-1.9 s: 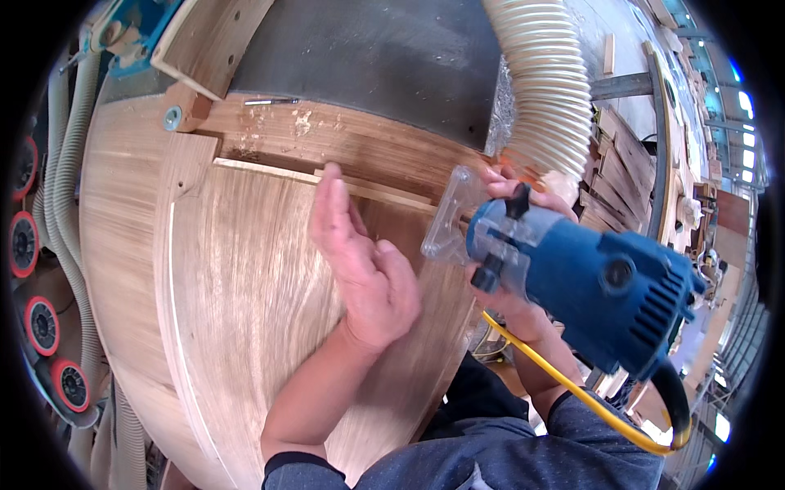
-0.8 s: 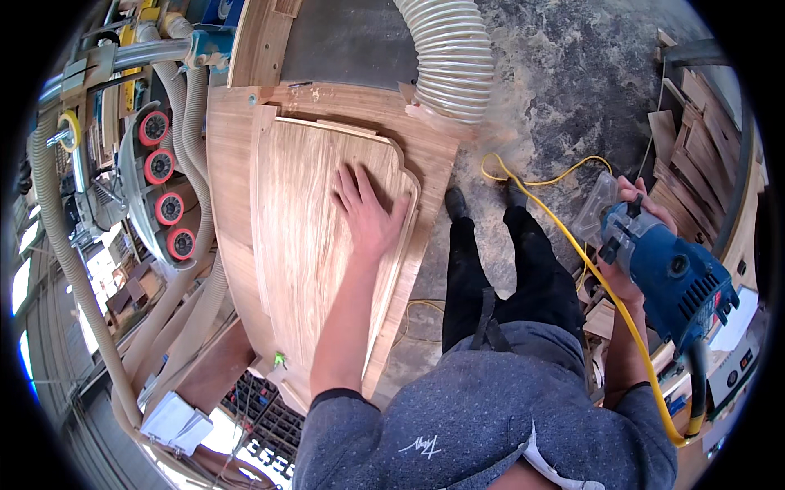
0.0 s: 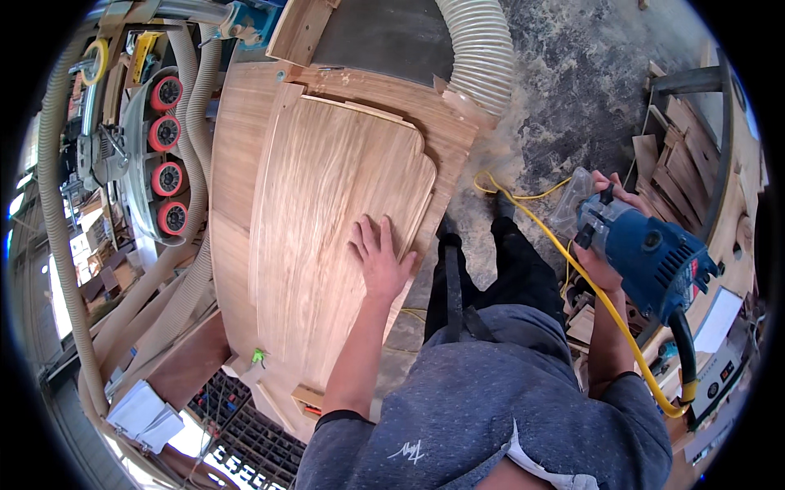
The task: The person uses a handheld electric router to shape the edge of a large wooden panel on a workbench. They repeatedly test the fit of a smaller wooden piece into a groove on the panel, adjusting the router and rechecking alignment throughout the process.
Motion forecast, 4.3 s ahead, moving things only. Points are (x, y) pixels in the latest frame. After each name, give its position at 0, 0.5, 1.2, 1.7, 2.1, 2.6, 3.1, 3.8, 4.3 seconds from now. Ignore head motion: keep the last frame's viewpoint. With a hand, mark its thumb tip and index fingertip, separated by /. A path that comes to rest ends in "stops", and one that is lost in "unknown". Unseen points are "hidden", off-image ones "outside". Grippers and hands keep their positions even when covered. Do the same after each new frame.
blue handheld router with yellow cord: (638, 247) (601, 297) (613, 302) (635, 309) (589, 276) (494, 217) (462, 175) (448, 133) (434, 115)
left hand: (412, 255)/(383, 219) (411, 264)/(386, 226) (392, 264)/(375, 233) (401, 257)/(377, 230) (407, 194)/(386, 158) (401, 140)/(385, 108) (396, 137)/(389, 110) (402, 141)/(390, 109) (407, 140)/(391, 107)
right hand: (581, 240)/(615, 197) (550, 290)/(582, 254) (592, 316)/(618, 293) (598, 293)/(635, 270) (531, 257)/(574, 225) (448, 215)/(477, 165) (420, 183)/(440, 132) (418, 166)/(429, 109) (408, 140)/(425, 93)

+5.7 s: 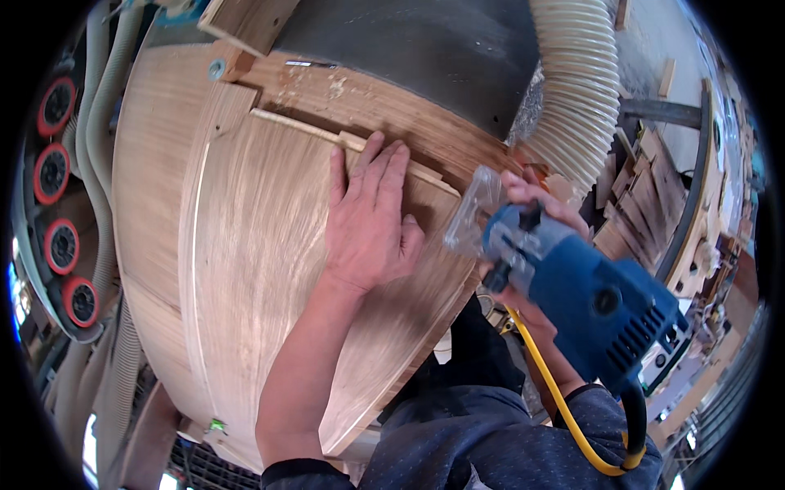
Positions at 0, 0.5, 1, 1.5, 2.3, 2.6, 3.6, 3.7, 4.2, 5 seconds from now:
blue handheld router with yellow cord: (579, 288) (597, 304) (614, 291) (607, 298) (607, 298) (607, 297) (601, 299) (600, 301) (596, 309) (594, 316)
large wooden panel with scalloped corners: (309, 263) (309, 263) (309, 263) (309, 263) (316, 289) (309, 290) (307, 291) stops
left hand: (407, 217)/(399, 147) (393, 218)/(386, 157) (434, 233)/(413, 188) (442, 240)/(424, 189) (420, 229)/(367, 141) (393, 216)/(326, 129) (387, 214)/(334, 136) (387, 214)/(334, 136) (388, 209)/(334, 133) (381, 203)/(333, 132)
right hand: (489, 285)/(550, 210) (544, 313)/(585, 253) (568, 301)/(602, 244) (562, 311)/(595, 251) (564, 307)/(594, 252) (563, 308)/(593, 253) (554, 309)/(587, 254) unknown

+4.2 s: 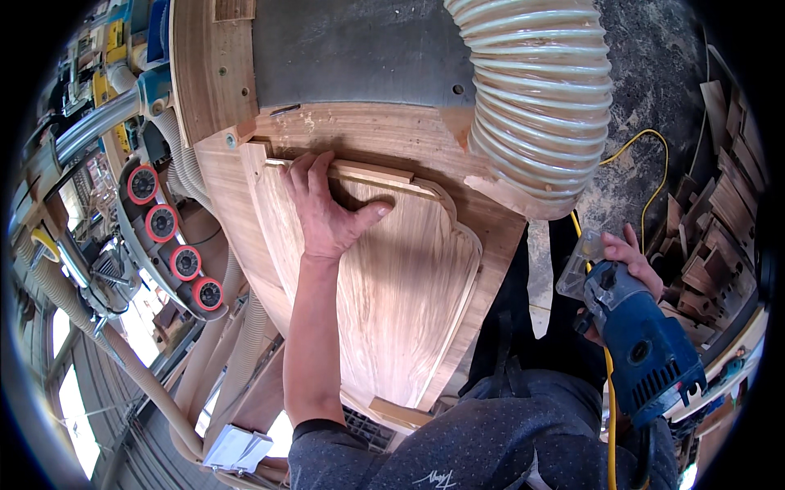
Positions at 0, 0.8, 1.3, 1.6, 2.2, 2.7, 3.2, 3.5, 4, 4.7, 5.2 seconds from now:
blue handheld router with yellow cord: (638, 336) (639, 341) (636, 340) (633, 339) (631, 335) (632, 332) (626, 329) (624, 326) (627, 322) (623, 348) (617, 374)
large wooden panel with scalloped corners: (367, 273) (367, 275) (366, 275) (365, 275) (365, 275) (365, 276) (364, 281) (361, 289) (360, 291) (362, 276) (364, 278)
right hand: (580, 329)/(632, 265) (584, 337)/(634, 277) (581, 338)/(633, 273) (577, 339)/(631, 272) (575, 334)/(626, 267) (576, 329)/(626, 263) (572, 328)/(623, 262) (572, 321)/(624, 260) (576, 321)/(627, 258) (575, 342)/(629, 288) (573, 364)/(632, 324)

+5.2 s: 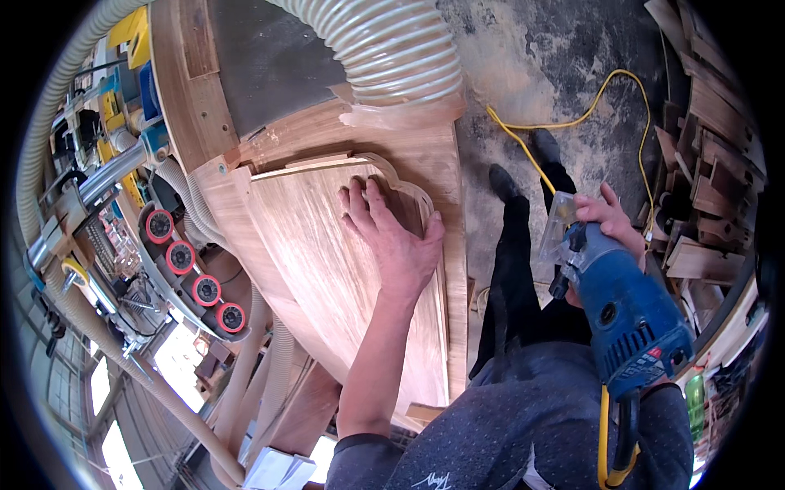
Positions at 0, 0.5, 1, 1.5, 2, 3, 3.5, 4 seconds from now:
blue handheld router with yellow cord: (618, 299) (631, 297) (655, 284) (608, 357) hidden outside stops
left hand: (432, 218)/(368, 180) (441, 216)/(386, 176) (595, 374)/(600, 259) (528, 408)/(554, 263) unknown
right hand: (561, 299)/(605, 228) (603, 245)/(624, 220) (661, 205)/(672, 159) (690, 181)/(672, 143) unknown

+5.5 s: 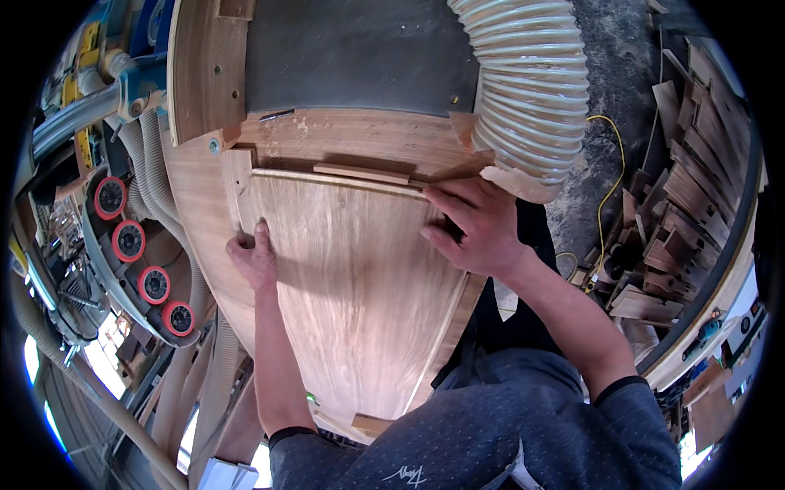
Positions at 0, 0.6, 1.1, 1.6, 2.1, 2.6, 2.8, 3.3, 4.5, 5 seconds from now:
large wooden panel with scalloped corners: (356, 276) (356, 270) (356, 268) (353, 273) (351, 283) (346, 285) (346, 285) (343, 286) (350, 274) (349, 277)
right hand: (434, 231)/(433, 194) (446, 242)/(455, 201) (447, 237)/(455, 204) (443, 239)/(451, 206) (440, 244)/(449, 210) (436, 247)/(444, 202) (432, 232)/(442, 172) (428, 230)/(425, 185) (433, 228)/(435, 191) (433, 235)/(430, 206)

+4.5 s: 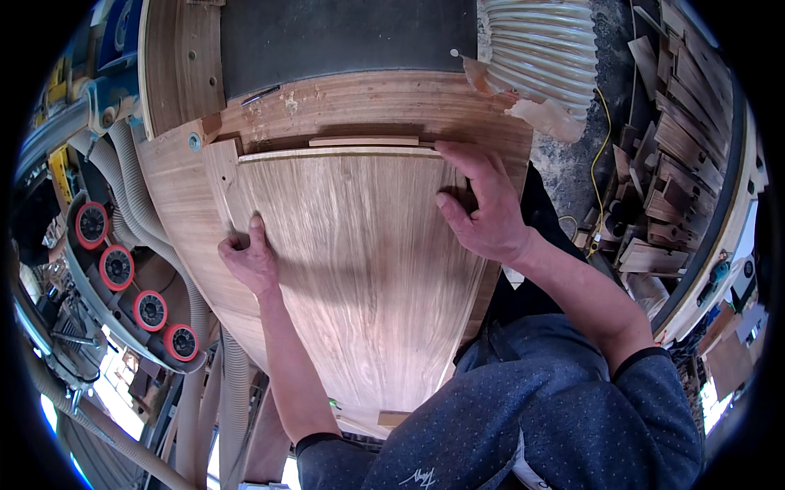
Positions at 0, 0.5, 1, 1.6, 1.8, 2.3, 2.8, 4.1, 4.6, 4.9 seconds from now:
right hand: (446, 195)/(446, 152) (447, 203)/(442, 168) outside outside outside outside (531, 466)/(519, 466) (477, 232)/(495, 229) stops

